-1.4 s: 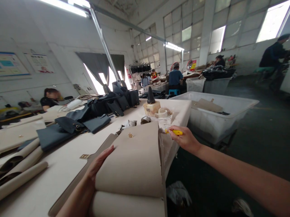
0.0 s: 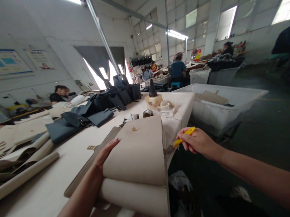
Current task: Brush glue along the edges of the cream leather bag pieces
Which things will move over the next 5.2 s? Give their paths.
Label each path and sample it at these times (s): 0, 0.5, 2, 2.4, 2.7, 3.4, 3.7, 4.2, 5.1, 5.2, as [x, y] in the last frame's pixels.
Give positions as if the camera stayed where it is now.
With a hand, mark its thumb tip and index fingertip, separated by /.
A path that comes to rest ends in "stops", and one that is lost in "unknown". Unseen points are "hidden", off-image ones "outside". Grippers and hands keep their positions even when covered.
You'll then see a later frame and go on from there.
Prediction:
cream leather bag: [132, 162] [133, 163] [133, 162] [134, 161] [134, 161] [133, 160] [133, 157] [128, 137] [126, 165] [126, 166]
yellow-handled glue brush: [180, 140] [180, 136] [191, 174] [183, 133] [178, 138] [202, 163] [211, 157] [210, 153] [169, 162] [173, 173]
left hand: [119, 141]/[123, 139] [121, 142]/[123, 141] [120, 142]/[124, 141] [121, 143]/[123, 140] [121, 142]/[122, 140] [118, 127]/[123, 123] [121, 115]/[125, 115] [91, 115]/[96, 115] [91, 149]/[99, 144] [93, 150]/[100, 144]
right hand: [179, 135]/[178, 140] [179, 132]/[178, 136] [188, 161]/[189, 174] [182, 126]/[180, 133] [173, 130]/[176, 138] [202, 152]/[197, 162] [213, 149]/[207, 155] [213, 145]/[207, 151] [167, 152]/[174, 165] [168, 163]/[176, 177]

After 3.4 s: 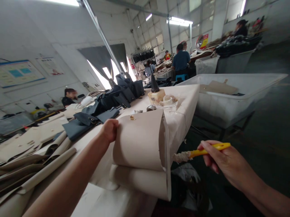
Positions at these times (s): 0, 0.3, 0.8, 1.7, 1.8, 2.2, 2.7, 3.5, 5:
cream leather bag: [138, 152] [138, 149] [131, 131] [132, 156] [132, 157] [132, 161] [134, 161] [133, 160] [134, 113]
yellow-handled glue brush: [202, 153] [211, 147] [209, 143] [170, 152] [172, 161] [176, 157] [171, 128] [169, 151] [227, 143]
left hand: [122, 123]/[127, 119] [124, 112]/[128, 112] [97, 113]/[102, 113] [101, 143]/[107, 139] [102, 143]/[108, 139] [106, 148]/[110, 143] [108, 149]/[112, 145] [110, 146]/[115, 144] [113, 82]/[118, 82]
right hand: [201, 142]/[198, 152] [212, 139]/[207, 145] [211, 135]/[207, 141] [167, 143]/[174, 155] [168, 153]/[176, 165] [173, 149]/[175, 159] [167, 124]/[170, 130] [164, 141]/[169, 150] [234, 135]/[227, 139]

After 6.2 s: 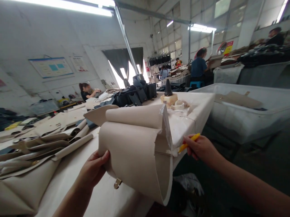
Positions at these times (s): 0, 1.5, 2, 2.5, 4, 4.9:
cream leather bag: [135, 149] hidden hidden hidden [147, 113] [147, 139]
yellow-handled glue brush: [185, 145] [180, 136] [183, 140] [208, 135] [234, 158] [183, 121]
right hand: [184, 134]/[186, 143] [179, 127]/[180, 133] [182, 127]/[184, 135] [205, 127]/[201, 137] [244, 150]/[233, 155] [178, 117]/[180, 124]

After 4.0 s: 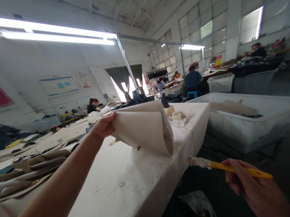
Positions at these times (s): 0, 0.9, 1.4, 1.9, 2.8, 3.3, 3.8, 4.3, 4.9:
cream leather bag: [144, 127] [144, 152] [144, 150] [143, 148] [142, 148] [143, 150] [143, 152] [144, 153] [145, 161]
yellow-handled glue brush: [224, 168] [178, 133] [191, 109] [187, 117] [178, 133] [178, 138] [180, 149] [178, 142] [183, 149]
left hand: [118, 112]/[122, 113] [117, 141]/[121, 138] [114, 139]/[115, 137] [108, 144]/[108, 144] [117, 137]/[120, 134] [119, 138]/[123, 135] [120, 140]/[123, 137] [120, 141]/[123, 138] [121, 152]/[123, 149]
right hand: [230, 159]/[225, 164] [173, 129]/[176, 136] [190, 105]/[190, 109] unknown

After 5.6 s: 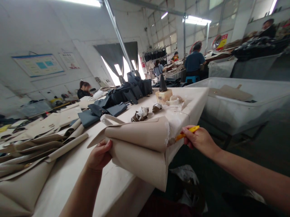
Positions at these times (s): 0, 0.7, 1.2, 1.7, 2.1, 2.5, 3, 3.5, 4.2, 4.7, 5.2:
cream leather bag: [140, 148] [141, 151] [143, 156] [141, 157] [140, 151] [137, 132] [137, 134] [136, 135] [140, 139] [140, 139] [140, 136]
yellow-handled glue brush: [183, 136] [183, 130] [190, 149] [205, 151] [219, 153] [222, 145] [212, 139] [174, 140] [178, 144] [179, 148] [190, 136]
left hand: [114, 141]/[115, 139] [112, 144]/[114, 140] [116, 150]/[119, 137] [120, 137]/[124, 136] [118, 124]/[124, 128] [112, 113]/[119, 114] unknown
right hand: [181, 129]/[182, 137] [182, 123]/[182, 130] [190, 140]/[188, 148] [208, 141]/[203, 148] [224, 144]/[218, 149] [226, 137]/[221, 143] [216, 131]/[211, 137] [170, 130]/[172, 138] [173, 136]/[174, 145] [177, 138]/[176, 148] [191, 126]/[188, 136]

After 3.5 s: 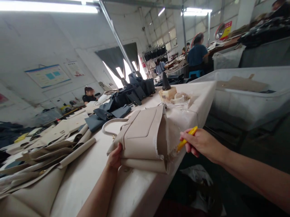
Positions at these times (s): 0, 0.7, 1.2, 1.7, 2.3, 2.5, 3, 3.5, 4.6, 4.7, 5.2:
cream leather bag: [142, 139] [146, 142] [147, 142] [146, 139] [132, 98] [141, 126] [145, 142] [147, 142] [149, 143] [148, 143] [147, 145]
yellow-handled glue brush: [183, 142] [188, 146] [190, 151] [202, 137] [217, 126] [214, 129] [181, 139] [181, 137] [187, 145] [190, 140] [189, 136]
left hand: [123, 142]/[126, 142] [118, 146]/[117, 149] [132, 130]/[132, 126] [126, 134]/[125, 127] [114, 118]/[108, 113] [120, 134]/[117, 130] [127, 146]/[121, 144] [128, 148]/[122, 147] [127, 147]/[122, 149] stops
right hand: [179, 131]/[181, 140] [182, 137]/[184, 147] [187, 140]/[186, 150] [201, 126]/[199, 136] [218, 116]/[213, 124] [215, 120]/[210, 129] [179, 127]/[181, 136] [176, 127]/[180, 136] [183, 132]/[186, 141] [187, 128]/[189, 136] [185, 128]/[186, 137]

